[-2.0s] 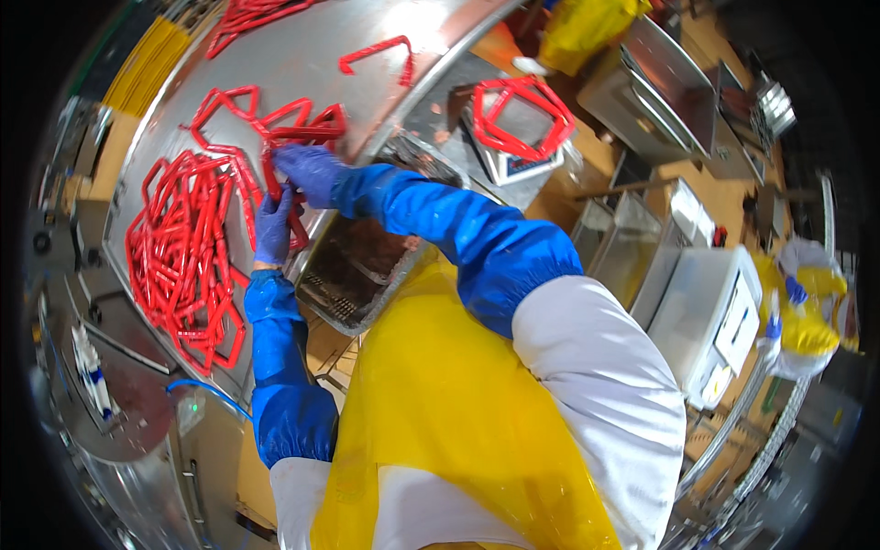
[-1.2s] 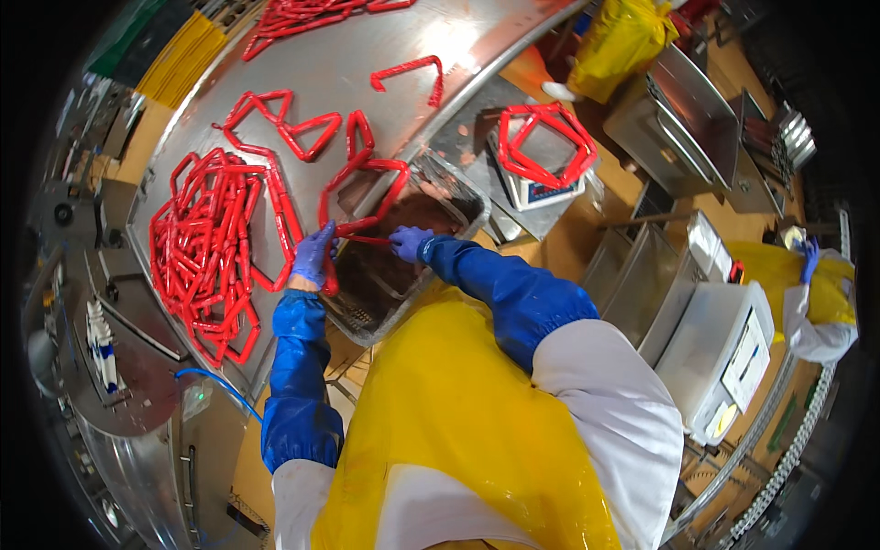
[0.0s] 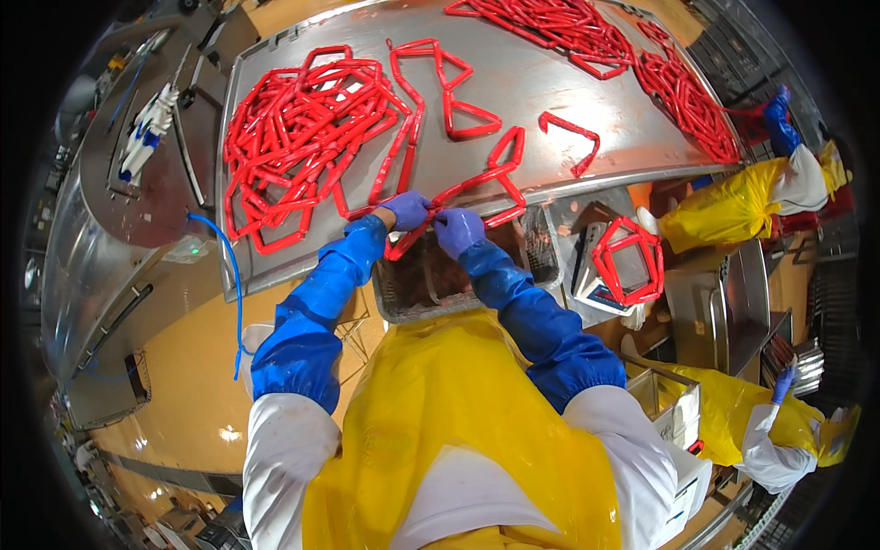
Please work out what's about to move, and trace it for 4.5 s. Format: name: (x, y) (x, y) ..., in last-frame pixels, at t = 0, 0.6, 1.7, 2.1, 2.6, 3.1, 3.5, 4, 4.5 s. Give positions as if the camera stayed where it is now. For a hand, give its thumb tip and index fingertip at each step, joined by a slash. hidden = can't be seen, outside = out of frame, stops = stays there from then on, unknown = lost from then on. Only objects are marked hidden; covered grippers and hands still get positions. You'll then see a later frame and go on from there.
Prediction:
medium string of red sausages: (474, 186) (462, 169) hidden hidden hidden hidden hidden hidden hidden
large tangled pile of red sausage links: (303, 135) (303, 135) (313, 130) (381, 101) (535, 83) (575, 104) stops
short piece of red sausage links: (577, 132) (577, 132) (577, 132) (578, 131) (574, 200) (514, 236) (426, 256) (429, 286) (457, 265)
left hand: (433, 215)/(432, 215) (407, 190)/(421, 189) (275, 150)/(263, 147) (375, 120)/(361, 113) (563, 81)/(541, 73) (374, 176)/(368, 161) (204, 254)/(205, 255) (209, 237)/(212, 229) (472, 276)/(476, 269)
right hand: (431, 224)/(435, 219) (417, 197)/(417, 185) (572, 160)/(601, 164) (598, 148)/(591, 150) (574, 215)/(573, 210) (506, 261)/(501, 262) (451, 270)/(444, 271) (437, 286)/(432, 289) (492, 260)/(493, 267)

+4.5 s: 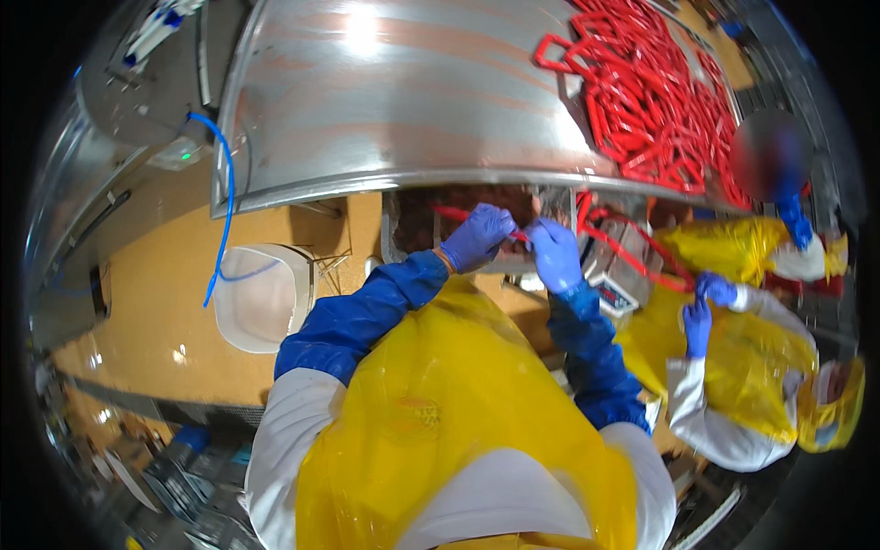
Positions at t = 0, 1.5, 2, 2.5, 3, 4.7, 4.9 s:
long string of red sausages: hidden hidden hidden hidden (296, 10) (305, 66) (304, 71)
left hand: (501, 241)/(508, 236) (365, 428)/(363, 438) (269, 297)/(271, 299) (337, 397)/(352, 356) (225, 154)/(218, 156) (371, 235)/(366, 219) (394, 165)/(381, 136)
right hand: (537, 232)/(534, 239) (473, 230)/(473, 225) (474, 256)/(475, 257) (407, 348)/(376, 317) (472, 278)/(476, 274) (386, 64)/(377, 75) (403, 119)/(396, 139)

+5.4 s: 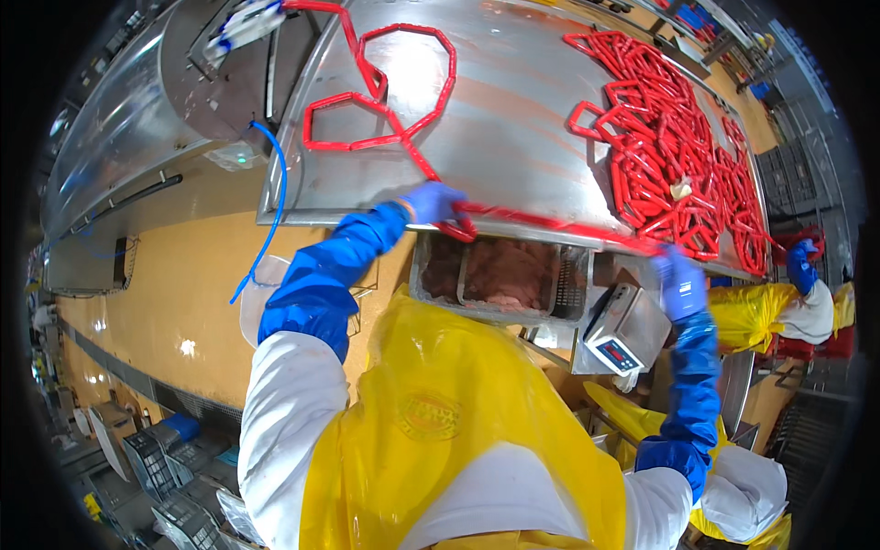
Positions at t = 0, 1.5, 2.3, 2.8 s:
long string of red sausages: (406, 137) (425, 145) (442, 156) (464, 155)
left hand: (463, 215)/(462, 210) (526, 216)/(520, 212) (492, 252)/(488, 244) (505, 253)/(491, 259)
right hand: (652, 260)/(654, 249) (509, 176)/(514, 195) (523, 206)/(519, 221) (534, 219)/(526, 219)

